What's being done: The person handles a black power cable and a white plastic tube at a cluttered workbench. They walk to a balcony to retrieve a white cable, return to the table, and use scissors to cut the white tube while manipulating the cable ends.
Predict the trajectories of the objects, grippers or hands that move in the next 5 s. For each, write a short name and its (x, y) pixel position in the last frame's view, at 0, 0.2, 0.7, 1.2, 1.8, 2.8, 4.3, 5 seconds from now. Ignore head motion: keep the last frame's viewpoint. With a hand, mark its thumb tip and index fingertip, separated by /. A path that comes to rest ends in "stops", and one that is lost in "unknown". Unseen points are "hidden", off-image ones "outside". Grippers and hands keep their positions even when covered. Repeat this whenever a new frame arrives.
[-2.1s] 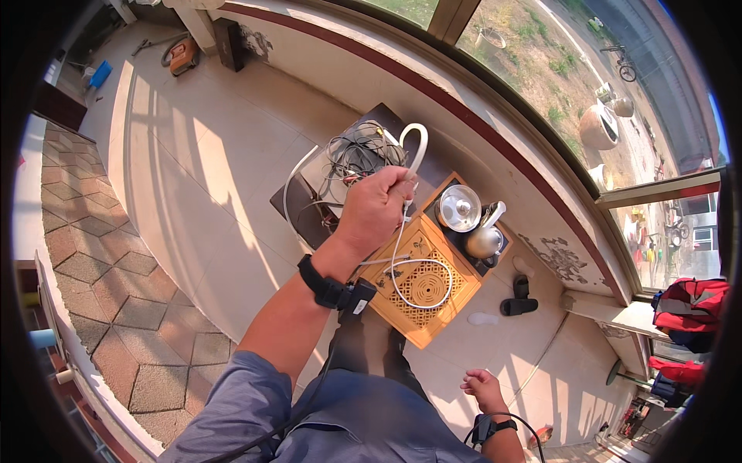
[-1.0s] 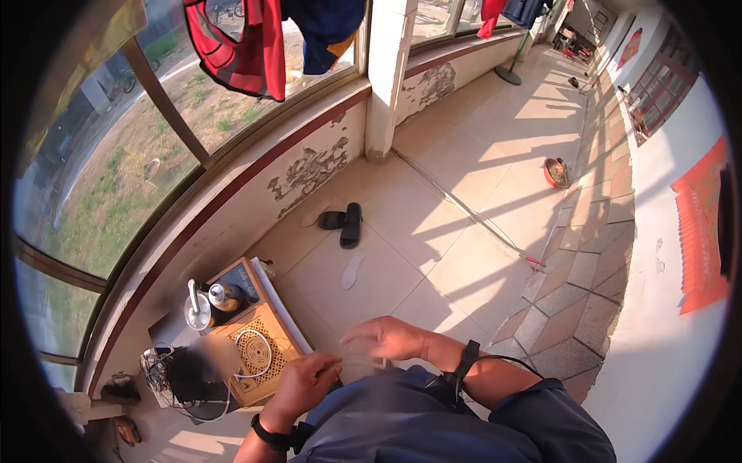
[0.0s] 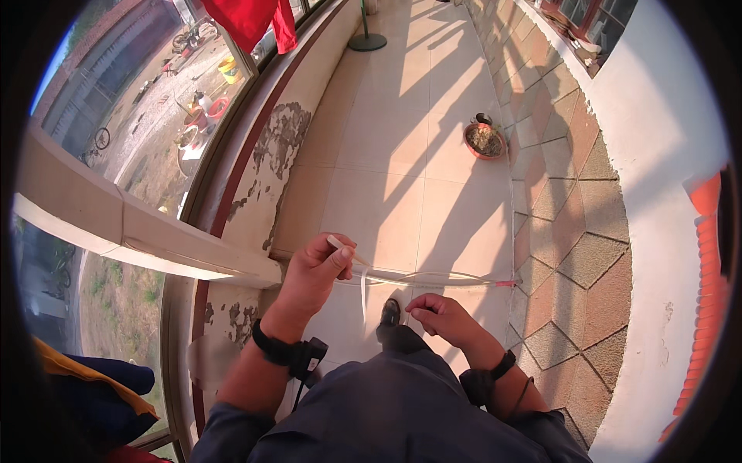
white plastic tube: (364, 275) (410, 178) (442, 43) outside outside outside outside outside
small black nozzle: hidden hidden (464, 36) outside outside outside outside outside
left hand: (347, 249)/(351, 249) (374, 170)/(373, 167) (441, 43)/(440, 44) outside outside outside outside outside
right hand: (413, 313)/(408, 312) (444, 227)/(432, 218) (465, 37)/(462, 34) outside outside outside outside outside

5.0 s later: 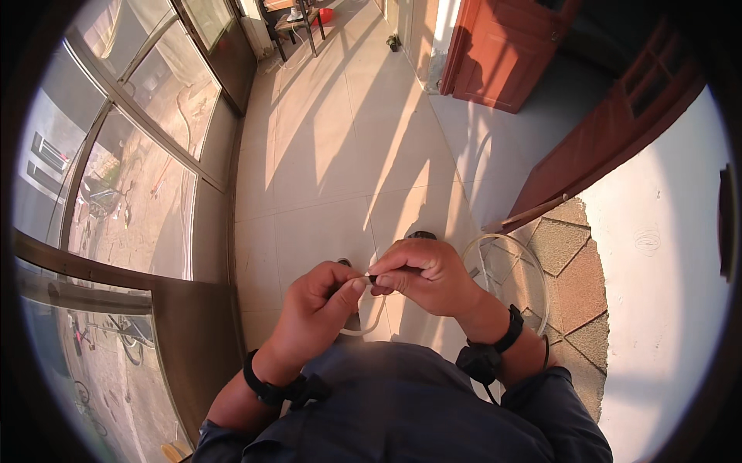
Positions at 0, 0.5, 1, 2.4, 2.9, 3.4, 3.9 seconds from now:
white plastic tube: (366, 330) (388, 83) (469, 31) (597, 57) (630, 86) (650, 120) (672, 153)
small black nozzle: (373, 279) (395, 82) (473, 34) (598, 61) (630, 88) (652, 121) (675, 162)
left hand: (358, 283)/(358, 289) (385, 82)/(385, 84) (467, 29)/(467, 30) (597, 58)/(598, 57) (630, 85)/(630, 85) (650, 119)/(649, 119) (676, 160)/(674, 160)
right hand: (378, 281)/(373, 273) (401, 80)/(394, 78) (477, 34)/(471, 33) (600, 62)/(598, 62) (631, 89)/(630, 89) (652, 121)/(651, 121) (675, 162)/(675, 163)

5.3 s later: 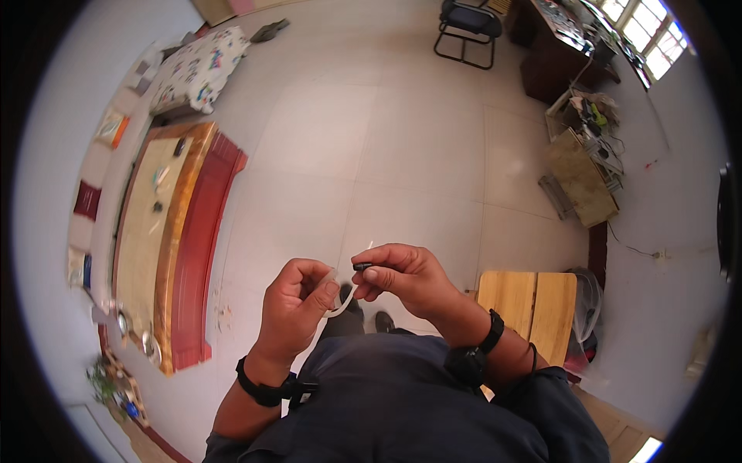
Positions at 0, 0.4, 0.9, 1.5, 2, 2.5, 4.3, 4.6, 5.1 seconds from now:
white plastic tube: (342, 308) (357, 115) (450, 12) outside outside outside (546, 6) stops
small black nozzle: (362, 266) (389, 96) (455, 13) outside outside outside (550, 5) (550, 5) hidden
left hand: (333, 281)/(329, 274) (380, 97)/(382, 94) (451, 14)/(448, 18) outside outside outside (546, 8)/(551, 10) stops
right hand: (368, 270)/(352, 261) (396, 97)/(388, 100) (457, 15)/(454, 14) outside outside outside (551, 7)/(552, 5) stops

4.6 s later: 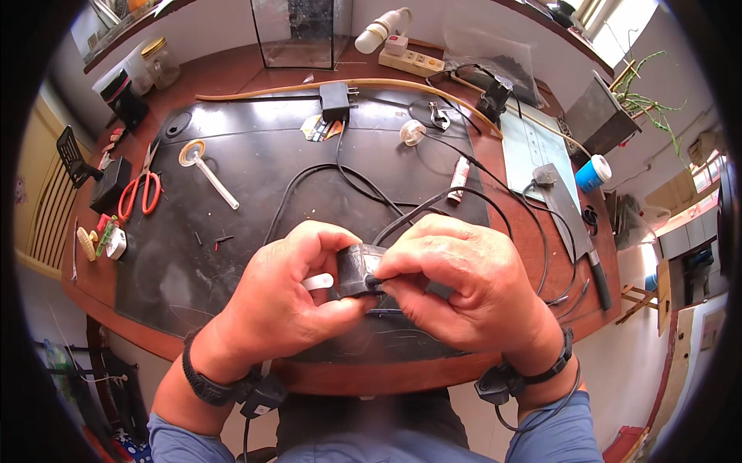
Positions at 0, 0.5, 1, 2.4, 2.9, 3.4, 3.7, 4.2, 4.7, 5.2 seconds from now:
white plastic tube: (319, 281) (323, 290) (324, 291) (292, 359) (278, 363) (275, 362) (273, 364) (270, 369) (271, 369) (274, 359)
small black nozzle: (372, 280) hidden hidden (377, 263) (377, 246) (379, 241) (375, 253) (365, 254) (355, 254) (345, 255)
small black pump with power cable: (359, 271) (362, 276) (357, 276) (381, 270) (390, 266) (402, 258) (399, 266) (399, 286) (392, 287) (384, 261)
left hand: (366, 305)/(353, 249) (369, 307)/(354, 252) (366, 302)/(351, 250) (377, 307)/(369, 247) (344, 264)/(352, 238) (340, 247)/(358, 249) (350, 263)/(360, 253) (366, 292)/(378, 268) (363, 288)/(365, 281) (332, 243)/(334, 254)
right hand: (399, 285)/(386, 269) (396, 299)/(384, 279) (389, 300)/(372, 281) (390, 296)/(376, 249) (397, 276)/(391, 242) (390, 299)/(394, 237) (390, 304)/(391, 246) (390, 318)/(377, 256) (390, 320)/(372, 265) (380, 292)/(380, 242)

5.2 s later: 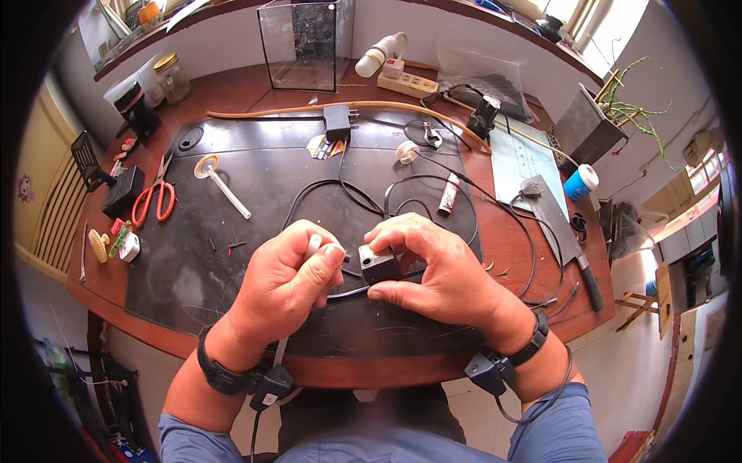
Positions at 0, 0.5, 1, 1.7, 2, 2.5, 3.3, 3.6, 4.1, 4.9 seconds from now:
white plastic tube: (281, 350) (280, 342) (282, 336) (380, 429) (387, 441) (422, 423) (423, 421) (419, 419) (412, 417) (376, 460)
small black nozzle: (345, 258) (332, 243) (335, 243) (425, 429) (449, 423) (441, 436) (441, 434) (436, 433) (431, 435) (425, 438)
small black pump with power cable: (379, 264) (385, 247) stops
left hand: (333, 247)/(335, 258) (319, 229)/(322, 243) (326, 236)/(334, 226) (409, 421)/(412, 400) (401, 421)/(405, 402) (417, 428)/(419, 421) (421, 424)/(418, 421) (418, 424)/(413, 419) (408, 418)/(406, 419) (403, 415)/(405, 422)
right hand: (377, 292)/(376, 247) (375, 270)/(376, 229) (392, 268)/(394, 226) (423, 414)/(423, 403) (446, 414)/(444, 403) (438, 428)/(435, 416) (436, 425)/(433, 416) (430, 422)/(432, 414) (427, 421)/(429, 419) (425, 421)/(424, 422)

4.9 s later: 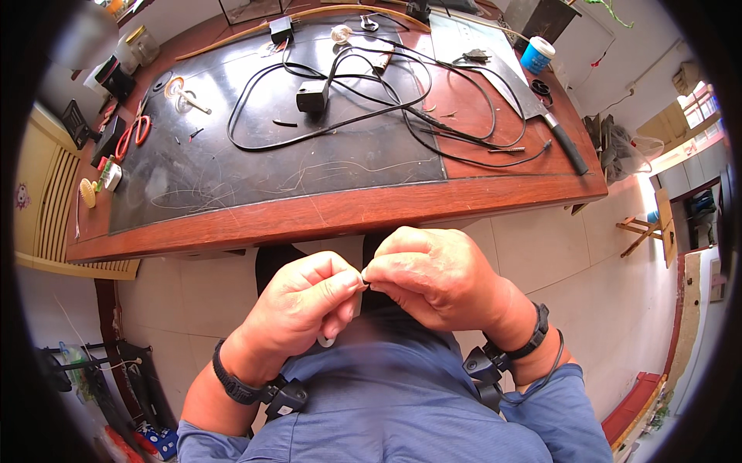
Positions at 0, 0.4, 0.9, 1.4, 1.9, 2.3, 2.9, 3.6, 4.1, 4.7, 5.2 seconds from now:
white plastic tube: (327, 340) (359, 276) (366, 278) (368, 281) (338, 337) (328, 326) (147, 322) (58, 276) (295, 105) (290, 142) (292, 140)
small black nozzle: (366, 284) (368, 275) (377, 278) (378, 281) (371, 278) (390, 237) (379, 163) stops
left hand: (352, 273)/(358, 286) (363, 283)/(357, 280) (368, 289)/(359, 274) (362, 288)/(359, 280) (348, 271)/(358, 275) (343, 263)/(345, 258) (56, 196)/(81, 163) unknown
right hand: (381, 283)/(372, 274) (377, 279)/(373, 269) (384, 275)/(375, 271) (385, 277)/(376, 272) (382, 281)/(376, 271) (402, 238)/(397, 225) (391, 158)/(389, 155) (326, 369)/(302, 352) (487, 76)/(480, 64) (453, 83)/(446, 80) (450, 81)/(433, 79)

